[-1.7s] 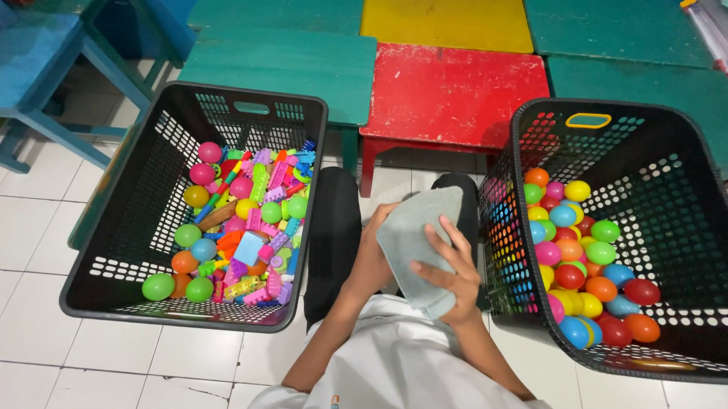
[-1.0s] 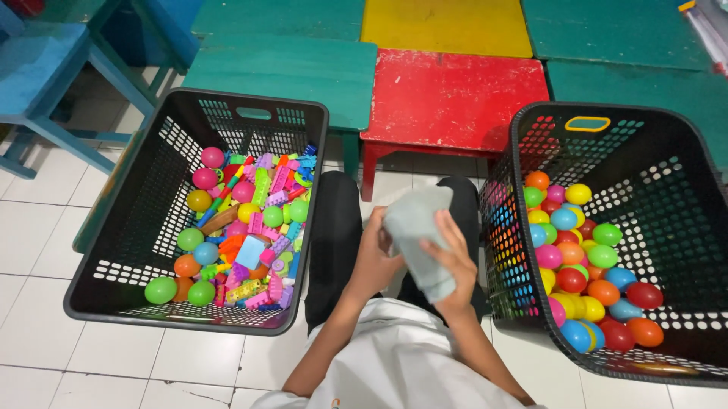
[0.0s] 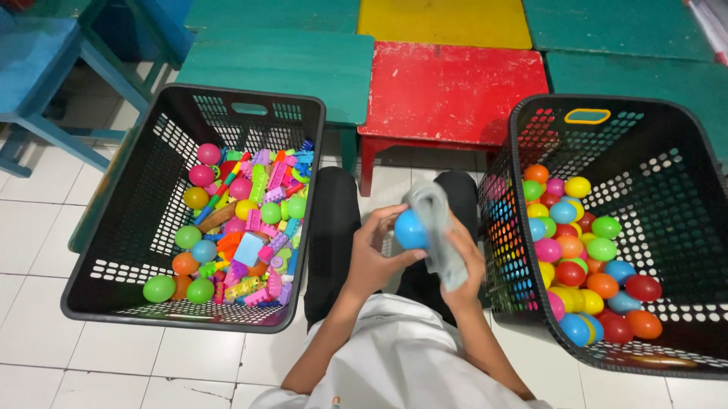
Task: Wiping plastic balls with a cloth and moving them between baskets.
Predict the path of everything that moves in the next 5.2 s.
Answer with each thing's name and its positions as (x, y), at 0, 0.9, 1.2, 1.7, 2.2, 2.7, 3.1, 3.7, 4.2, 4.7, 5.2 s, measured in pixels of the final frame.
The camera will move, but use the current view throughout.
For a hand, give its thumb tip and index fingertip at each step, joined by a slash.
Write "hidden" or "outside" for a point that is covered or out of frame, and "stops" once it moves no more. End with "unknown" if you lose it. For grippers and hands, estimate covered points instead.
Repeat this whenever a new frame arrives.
grey folded cloth: (438, 231) (425, 249) (443, 239) (448, 235) (451, 238) (443, 238) (422, 246) (435, 246) (442, 244) (442, 234) (427, 242)
blue plastic ball: (412, 229) (416, 233) (417, 234) (425, 239) (422, 239) (413, 237) (410, 236) (406, 235) (412, 235) (415, 234) (405, 243)
left hand: (426, 252)/(405, 205) (435, 256)/(420, 213) (435, 259)/(416, 212) (432, 264)/(421, 214) (436, 266)/(422, 217) (425, 260)/(401, 217) (425, 253)/(408, 211) (416, 258)/(397, 216) (422, 259)/(409, 212) (425, 263)/(410, 210) (423, 261)/(406, 218)
right hand: (445, 260)/(442, 231) (429, 288)/(420, 260) (445, 269)/(445, 236) (464, 264)/(455, 228) (446, 258)/(450, 232) (453, 265)/(445, 240) (423, 277)/(426, 252) (433, 272)/(437, 248) (446, 278)/(448, 244) (454, 272)/(448, 233) (424, 291)/(432, 249)

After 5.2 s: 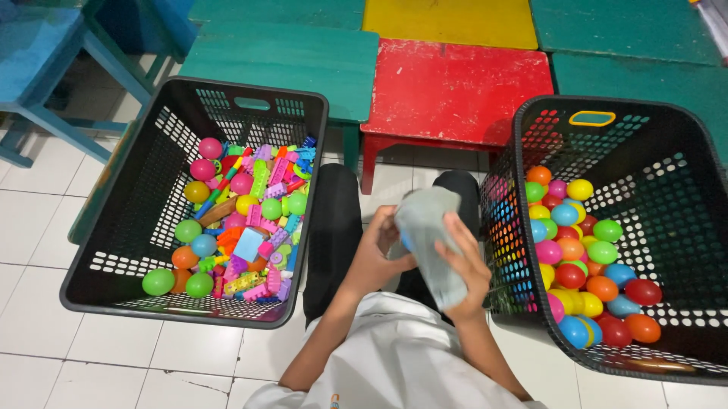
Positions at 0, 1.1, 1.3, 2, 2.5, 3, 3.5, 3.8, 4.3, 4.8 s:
grey folded cloth: (431, 239) (433, 229) (438, 225) (575, 293) (706, 348) (700, 348) (524, 246) (371, 230) (245, 157) (239, 174)
blue plastic ball: (407, 240) (412, 228) (416, 220) (480, 254) (556, 275) (555, 259) stops
yellow plastic ball: (196, 192) (196, 192) (196, 192) (196, 192) (196, 192) (196, 192) (196, 192) (196, 192) (196, 192) (161, 182)
left hand: (426, 258)/(410, 215) (420, 237)/(407, 217) (416, 228)/(407, 211) (516, 268)/(527, 225) (601, 295)/(634, 261) (619, 278)/(633, 259) (499, 230)/(504, 206) (332, 203)/(328, 191) (184, 184)/(174, 176) (161, 195)/(165, 171)
right hand: (427, 289)/(436, 246) (431, 263)/(431, 232) (446, 249)/(439, 216) (575, 325)/(609, 316) (721, 369)/outside (714, 368)/outside (548, 255)/(559, 244) (375, 239)/(379, 221) (250, 159)/(255, 146) (260, 171)/(244, 175)

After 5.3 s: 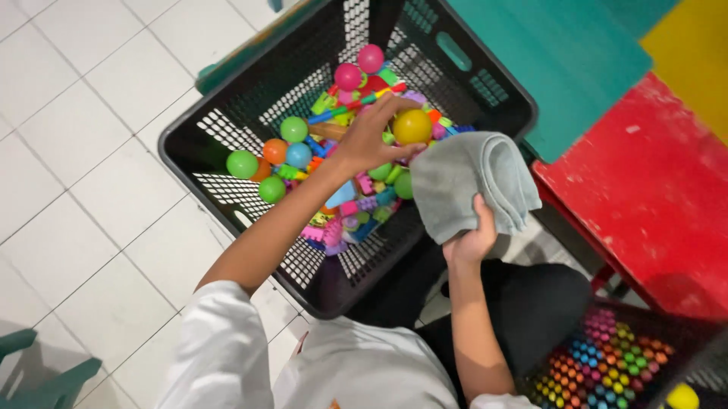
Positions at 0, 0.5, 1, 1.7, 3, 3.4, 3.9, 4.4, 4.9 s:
grey folded cloth: (472, 184) (586, 313) outside outside outside outside outside outside outside
yellow plastic ball: (412, 127) (561, 281) hidden hidden hidden (579, 408) outside (572, 401) hidden
left hand: (423, 150)/(419, 105) (576, 342)/(553, 271) outside/(591, 387) outside/(602, 408) outside outside outside outside outside
right hand: (479, 196)/(474, 181) (574, 327)/(589, 316) outside outside outside outside outside outside outside

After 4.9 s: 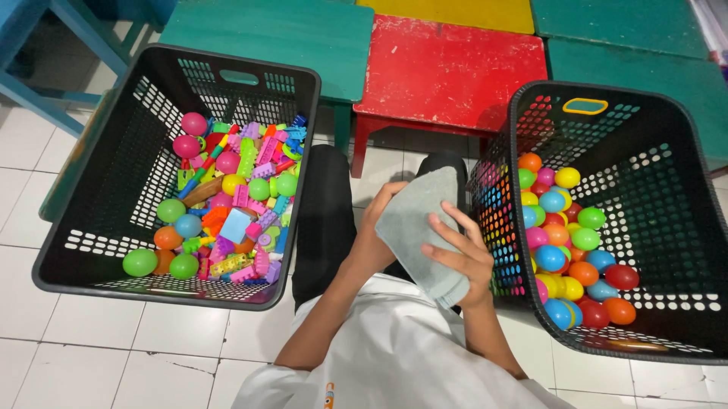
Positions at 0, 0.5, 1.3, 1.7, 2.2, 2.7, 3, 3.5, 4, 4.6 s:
grey folded cloth: (421, 233) (420, 230) (443, 214) (416, 227) (419, 226) (428, 220) (442, 211) (435, 220) (423, 222) (443, 216)
left hand: (427, 228)/(411, 193) (429, 225)/(416, 199) (426, 234)/(410, 189) (421, 230)/(404, 195) (427, 233)/(409, 194) (424, 228)/(406, 187) (428, 231)/(412, 185) (426, 232)/(395, 197) (432, 240)/(410, 195) (431, 238)/(416, 200)
right hand: (431, 277)/(422, 245) (428, 264)/(419, 235) (441, 240)/(449, 210) (422, 269)/(417, 237) (418, 253)/(422, 231) (434, 238)/(437, 212) (449, 240)/(445, 208) (437, 243)/(439, 215) (426, 259)/(435, 224) (445, 253)/(445, 214)

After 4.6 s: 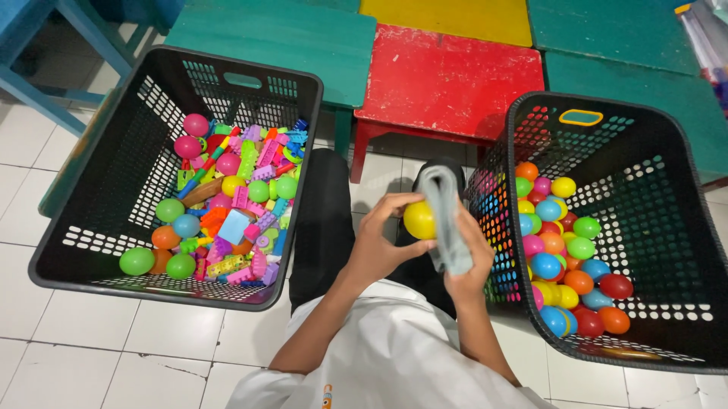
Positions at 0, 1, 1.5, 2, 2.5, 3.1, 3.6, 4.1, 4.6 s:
grey folded cloth: (446, 217) (442, 220) (451, 217) (505, 226) (716, 337) (703, 347) (554, 283) (326, 228) (244, 182)
yellow plastic ball: (420, 218) (415, 222) (474, 245) (529, 266) (580, 286) (584, 256) hidden hidden hidden
left hand: (433, 239)/(419, 201) (441, 240)/(408, 206) (444, 234)/(427, 195) (461, 233)/(461, 204) (572, 304)/(600, 272) (579, 306)/(597, 270) (510, 269)/(514, 232) (277, 228)/(267, 224) (170, 198)/(161, 185)
right hand: (447, 254)/(448, 215) (434, 244)/(440, 224) (458, 268)/(448, 226) (512, 278)/(490, 239) outside outside (585, 332)/(591, 289) (326, 242)/(328, 223) (250, 183)/(253, 166)

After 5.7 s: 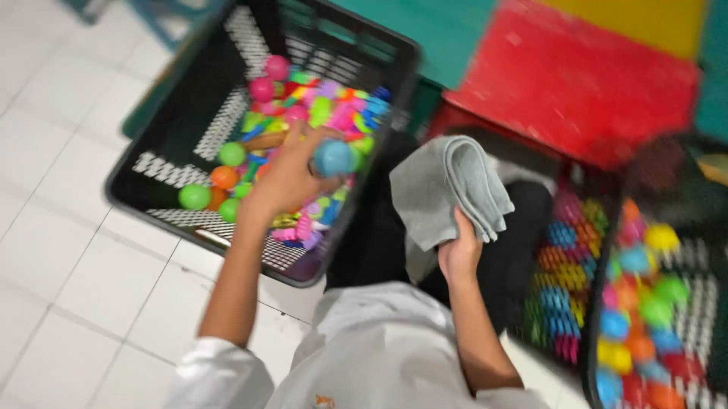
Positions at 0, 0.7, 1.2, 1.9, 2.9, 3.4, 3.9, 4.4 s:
grey folded cloth: (449, 191) (506, 313) (501, 309) (509, 328) (516, 331) (517, 322) (529, 318) (536, 313)
light blue plastic ball: (332, 159) hidden hidden hidden hidden hidden (478, 277) (486, 275)
left hand: (339, 191)/(337, 147) (486, 295)/(486, 269) (487, 300)/(478, 253) (496, 322)/(495, 276) (497, 310)/(498, 269) (502, 330)/(495, 277) (500, 323)/(500, 278) (509, 327)/(501, 273)
right hand: (459, 215)/(468, 199) (493, 359)/(496, 323) (496, 354)/(492, 315) (502, 374)/(498, 339) (506, 379)/(510, 339) (502, 354)/(513, 327) (515, 351)/(533, 306) (529, 340)/(541, 304)

